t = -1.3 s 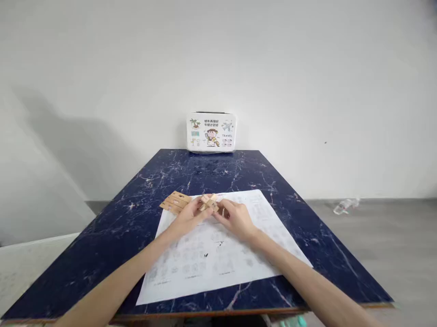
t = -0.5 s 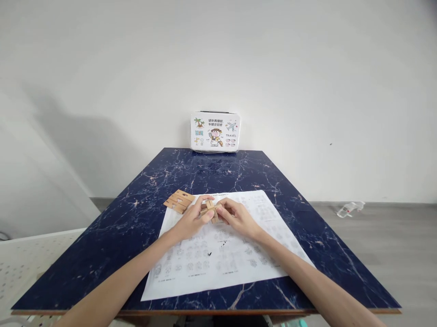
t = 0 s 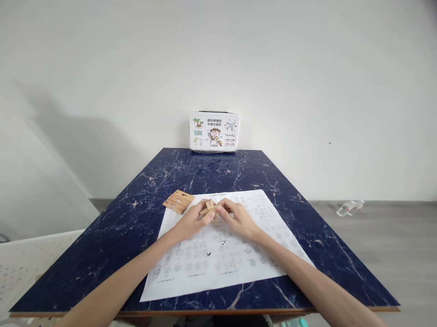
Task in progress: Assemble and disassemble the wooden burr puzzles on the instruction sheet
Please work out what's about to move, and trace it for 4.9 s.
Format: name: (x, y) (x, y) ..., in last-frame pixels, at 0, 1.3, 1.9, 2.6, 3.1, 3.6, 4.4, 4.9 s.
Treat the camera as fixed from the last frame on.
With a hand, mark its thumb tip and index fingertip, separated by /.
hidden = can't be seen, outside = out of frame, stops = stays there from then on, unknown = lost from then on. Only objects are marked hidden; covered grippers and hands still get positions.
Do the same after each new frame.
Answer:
pale notched wooden puzzle block: (208, 210) (209, 212) (209, 213) (198, 209) (204, 212) (207, 211) (199, 209) (199, 210)
pale notched wooden puzzle block: (210, 207) (211, 212) (212, 214) (223, 204) (215, 213) (214, 217) (204, 206) (202, 206)
pale notched wooden puzzle block: (212, 210) (213, 212) (213, 211) (221, 200) (213, 210) (215, 211) (213, 204) (205, 208)
left hand: (214, 212)/(214, 210) (218, 221)/(217, 201) (218, 224)/(216, 203) (207, 214)/(200, 198) (217, 222)/(216, 198) (215, 224)/(214, 207) (208, 211)/(204, 201) (208, 212)/(205, 199)
right hand: (217, 208)/(218, 214) (218, 206)/(224, 216) (217, 206)/(224, 216) (227, 194)/(233, 207) (219, 202)/(227, 214) (220, 203)/(226, 216) (221, 209)/(216, 203) (220, 215)/(208, 209)

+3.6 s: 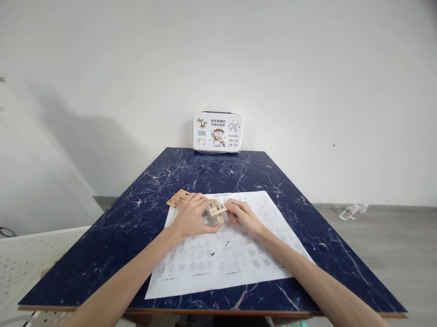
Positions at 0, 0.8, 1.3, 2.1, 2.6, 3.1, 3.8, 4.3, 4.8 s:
pale notched wooden puzzle block: (218, 216) (208, 205) (206, 206) hidden hidden hidden hidden hidden hidden
pale notched wooden puzzle block: (219, 211) (217, 203) (210, 207) hidden hidden hidden hidden hidden hidden
left hand: (219, 223)/(219, 206) (212, 210)/(208, 200) (212, 211)/(209, 199) (217, 218)/(225, 211) stops
right hand: (225, 202)/(230, 215) (225, 209)/(220, 202) (224, 215)/(212, 208) (224, 220)/(215, 225) stops

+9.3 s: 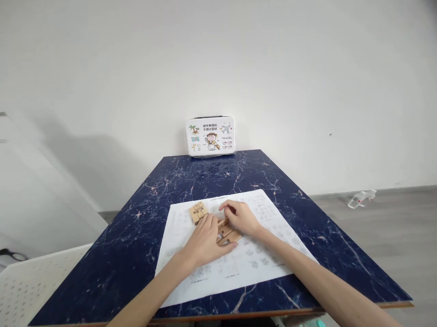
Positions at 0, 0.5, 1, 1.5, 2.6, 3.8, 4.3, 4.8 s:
flat slotted wooden puzzle slat: (222, 223) (227, 215) (220, 204) (211, 197) (208, 196) (216, 195) (217, 196) (212, 196)
flat slotted wooden puzzle slat: (225, 231) (232, 223) (225, 228) (226, 228) (226, 206) (222, 201) (221, 201) (219, 199)
flat slotted wooden puzzle slat: (230, 238) (237, 229) (235, 235) (235, 236) (234, 212) (224, 205) stops
left hand: (237, 244)/(225, 228) (240, 228)/(228, 221) (218, 206)/(216, 214) (212, 199)/(214, 202) (211, 199)/(213, 201) (215, 207)/(215, 193) (215, 205)/(217, 193) (213, 203)/(215, 191)
right hand: (228, 209)/(220, 213) (235, 201)/(229, 202) (235, 199)/(231, 201) (233, 243)/(227, 221) (234, 217)/(243, 211) (224, 202)/(229, 211) (224, 199)/(225, 210) (223, 202)/(220, 211)

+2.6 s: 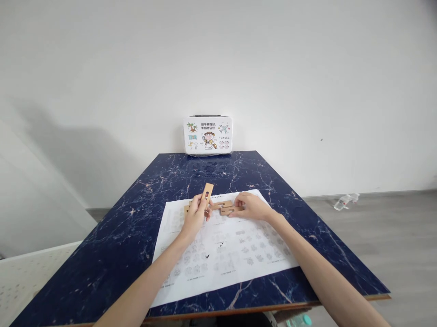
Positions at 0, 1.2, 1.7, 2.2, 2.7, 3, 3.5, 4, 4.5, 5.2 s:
flat slotted wooden puzzle slat: (206, 194) (213, 194) (215, 194) (209, 194) (219, 200) (220, 196) (216, 195) (209, 192) (214, 193) (226, 199)
flat slotted wooden puzzle slat: (223, 205) (220, 199) (219, 200) (217, 197) (214, 196) (217, 192) (211, 192) (216, 201) (210, 192) (224, 195)
flat slotted wooden puzzle slat: (231, 211) (222, 204) (221, 204) (220, 205) (222, 204) (223, 204) (225, 204) (229, 193) (232, 183) (232, 187)
left hand: (208, 197)/(210, 199) (212, 206)/(213, 191) (212, 204)/(215, 192) (211, 201)/(213, 189) (220, 208)/(226, 198) (217, 205)/(221, 197) (211, 201)/(214, 198) (208, 195)/(209, 194) (206, 199)/(209, 195) (227, 212)/(227, 198)
right hand: (230, 216)/(239, 210) (222, 201)/(226, 210) (222, 198)/(222, 209) (221, 201)/(217, 209) (221, 200)/(221, 211) (222, 197)/(219, 205) (227, 193)/(223, 205) (224, 205)/(224, 204) (237, 187)/(233, 192) (234, 188)/(231, 194)

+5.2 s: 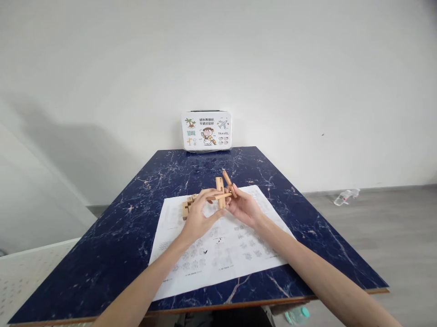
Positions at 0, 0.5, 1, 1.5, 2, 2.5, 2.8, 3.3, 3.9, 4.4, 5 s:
flat slotted wooden puzzle slat: (223, 195) (213, 195) (212, 198) (214, 203) (216, 205) (217, 199) (218, 200) (217, 203) (214, 204) (215, 205) (224, 195)
flat slotted wooden puzzle slat: (221, 192) (214, 192) (211, 195) (218, 208) (218, 208) (217, 205) (216, 202) (216, 203) (216, 202) (216, 204) (225, 197)
flat slotted wooden puzzle slat: (229, 183) (231, 181) (225, 184) (217, 196) (217, 198) (215, 202) (214, 203) (213, 207) (212, 208) (212, 210) (223, 195)
left hand: (224, 208)/(224, 194) (221, 206)/(220, 195) (221, 209)/(216, 201) (223, 215)/(220, 201) (224, 215)/(220, 199) (226, 215)/(221, 202) (226, 215)/(220, 202) (225, 217)/(210, 195) (225, 216)/(211, 192) (226, 217)/(210, 197) (221, 206)/(210, 189)
right hand: (231, 184)/(228, 190) (234, 182)/(230, 184) (232, 185)/(237, 195) (226, 192)/(226, 198) (225, 191)/(222, 196) (223, 192)/(223, 198) (222, 195)/(220, 199) (219, 199)/(221, 202) (219, 200)/(220, 203) (220, 202)/(221, 205) (228, 191)/(230, 198)

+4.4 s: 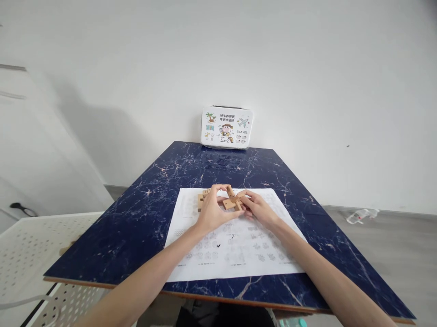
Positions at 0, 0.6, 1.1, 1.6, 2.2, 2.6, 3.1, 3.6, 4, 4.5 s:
flat slotted wooden puzzle slat: (232, 199) (242, 191) (272, 187) stops
flat slotted wooden puzzle slat: (234, 198) (243, 193) (271, 187) stops
flat slotted wooden puzzle slat: (229, 203) (242, 191) (270, 187) stops
pale notched wooden puzzle block: (200, 203) (200, 203) (200, 203) (201, 201) (218, 205) (216, 186) (224, 184) (230, 187) (218, 181) (215, 189)
pale notched wooden puzzle block: (205, 195) (205, 195) (205, 195) (208, 196) (232, 201) stops
pale notched wooden puzzle block: hidden hidden hidden (214, 194) (240, 203) (244, 192) (246, 186) (240, 189) stops
left hand: (242, 213)/(228, 191) (238, 201)/(229, 183) (233, 198)/(233, 193) (204, 179)/(210, 183) (224, 220)/(225, 198) (217, 188)/(215, 191) (228, 188)/(226, 191) (227, 188)/(230, 198) (217, 183)/(217, 190) (229, 203)/(232, 194)
right hand: (239, 197)/(238, 201) (247, 187)/(247, 195) (253, 185)/(255, 192) (232, 198)/(234, 203) (230, 210)/(229, 196) (241, 201)/(239, 189) (247, 186)/(247, 195) (248, 185)/(239, 190) stops

